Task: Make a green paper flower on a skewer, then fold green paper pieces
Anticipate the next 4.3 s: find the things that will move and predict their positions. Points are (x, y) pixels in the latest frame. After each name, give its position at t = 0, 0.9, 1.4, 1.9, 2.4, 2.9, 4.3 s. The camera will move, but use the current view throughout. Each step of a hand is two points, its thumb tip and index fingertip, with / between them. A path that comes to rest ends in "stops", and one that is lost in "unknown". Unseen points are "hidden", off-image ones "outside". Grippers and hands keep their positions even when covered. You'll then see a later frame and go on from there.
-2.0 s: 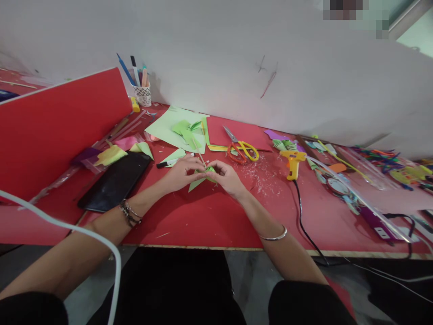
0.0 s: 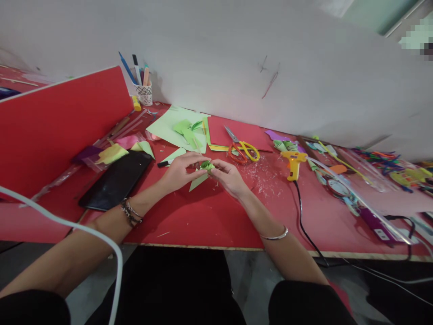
green folded paper petal cluster: (206, 166) (206, 167) (209, 168) (209, 165) (213, 166) (216, 163) (209, 168)
light green paper cone: (198, 182) (198, 182) (198, 182) (198, 182) (198, 182) (201, 174) (197, 168)
left hand: (207, 171)/(211, 162) (209, 172)/(210, 165) (208, 170)/(205, 172) (207, 168)/(206, 166) (207, 168)/(206, 166) (207, 180)/(200, 168) (198, 173)/(200, 169)
right hand: (211, 170)/(209, 165) (211, 170)/(212, 167) (209, 171)/(209, 160) (209, 171)/(209, 160) (210, 169)/(211, 163) (216, 162)/(217, 159) (211, 167)/(212, 163)

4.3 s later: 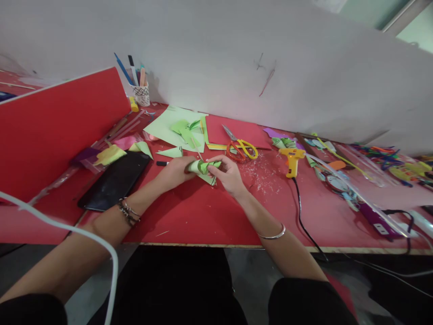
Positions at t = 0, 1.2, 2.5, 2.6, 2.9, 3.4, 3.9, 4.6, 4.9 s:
green folded paper petal cluster: (207, 167) (204, 171) (201, 175) (200, 175) (197, 176) (195, 177) stops
light green paper cone: (194, 167) (196, 175) (193, 175) (193, 175) (191, 177) stops
left hand: (196, 172)/(198, 168) (203, 180)/(206, 170) (205, 180)/(205, 174) (204, 180)/(204, 175) (203, 183)/(204, 177) (202, 184)/(205, 178) (207, 182)/(202, 173) stops
right hand: (209, 166)/(210, 162) (200, 177)/(201, 166) (198, 179)/(194, 173) (198, 179)/(194, 173) (198, 179)/(193, 174) (199, 179)/(194, 174) (199, 186)/(202, 162) (192, 184)/(191, 175) (198, 177)/(193, 174)

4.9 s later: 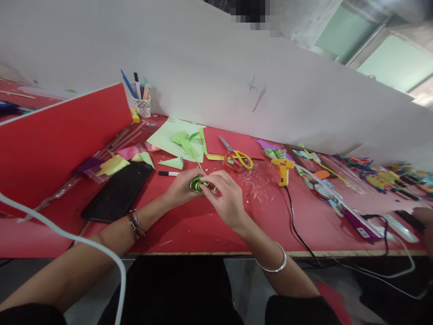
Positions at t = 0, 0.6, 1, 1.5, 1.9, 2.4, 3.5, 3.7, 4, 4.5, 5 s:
green folded paper petal cluster: (199, 185) (230, 174) (235, 184) stops
light green paper cone: (194, 185) (196, 180) (197, 180) (197, 177) (198, 170) (193, 168) (196, 170) stops
yellow hot glue gun: (283, 167) (283, 167) (283, 167) (283, 166) (282, 150) (247, 162) (232, 164) stops
left hand: (210, 190)/(205, 183) (207, 183)/(203, 176) (207, 183)/(203, 176) (205, 180)/(202, 176) (200, 175)/(199, 169) (190, 169)/(194, 164) (191, 172)/(197, 165) (191, 172)/(197, 166) (193, 173)/(197, 167) (195, 174)/(197, 166) (196, 176)/(196, 165)
right hand: (203, 187)/(199, 183) (239, 173)/(236, 171) (254, 174)/(254, 170) (280, 174)/(284, 174) (280, 162)/(284, 156) (235, 177)/(248, 174) (239, 180)/(237, 173) (240, 180)/(236, 170) (242, 178)/(239, 171) (233, 177)/(237, 166) (241, 177)/(239, 164)

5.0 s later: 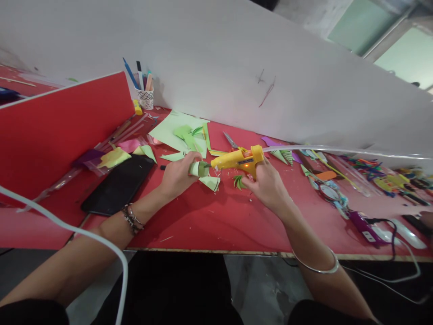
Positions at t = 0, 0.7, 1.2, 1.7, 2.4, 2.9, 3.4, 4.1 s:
left hand: (198, 172)/(199, 161) (202, 177)/(202, 164) (206, 177)/(205, 170) (208, 177)/(207, 169) (204, 176)/(204, 169) (201, 175)/(199, 174) (199, 176)/(200, 177) (204, 184)/(200, 185)
right hand: (245, 174)/(244, 161) (248, 172)/(243, 158) (247, 169)/(245, 156) (244, 169)/(248, 151) (244, 170)/(249, 153) (250, 174)/(247, 155) (252, 170)/(249, 160) (252, 168)/(248, 156)

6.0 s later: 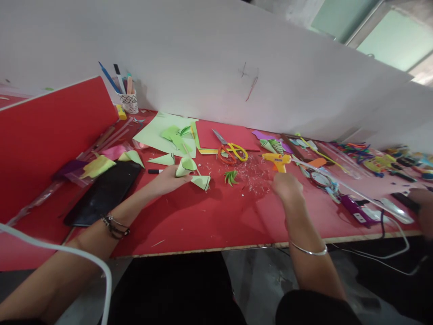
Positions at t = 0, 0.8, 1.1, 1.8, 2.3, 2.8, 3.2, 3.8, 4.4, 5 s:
green folded paper petal cluster: (231, 178) (233, 177) (233, 177) (232, 177) (232, 176) (219, 167) (208, 167) (203, 171) (201, 173) (199, 173)
light green paper cone: (186, 166) (186, 166) (186, 166) (187, 168) (188, 169) (191, 173) (192, 175) stops
left hand: (191, 178)/(186, 180) (190, 176)/(189, 176) (191, 176)/(188, 177) (190, 177)/(188, 179) (191, 177)/(189, 180) (193, 180)/(192, 183) stops
right hand: (264, 178)/(268, 176) (232, 172)/(231, 175) (229, 175)/(230, 175) (229, 183)/(226, 177) (229, 181)/(225, 177) (215, 171)/(213, 164) (206, 169)/(202, 162) (202, 175)/(198, 170) stops

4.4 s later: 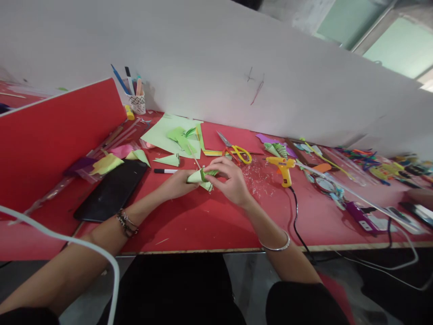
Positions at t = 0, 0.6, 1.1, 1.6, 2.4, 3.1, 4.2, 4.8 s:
right hand: (207, 176)/(203, 173) (208, 176)/(202, 170) (212, 174)/(206, 170) (212, 176)/(207, 173) (215, 172)/(211, 168) (216, 173)/(216, 172) (213, 178)/(210, 177) (212, 181)/(210, 183)

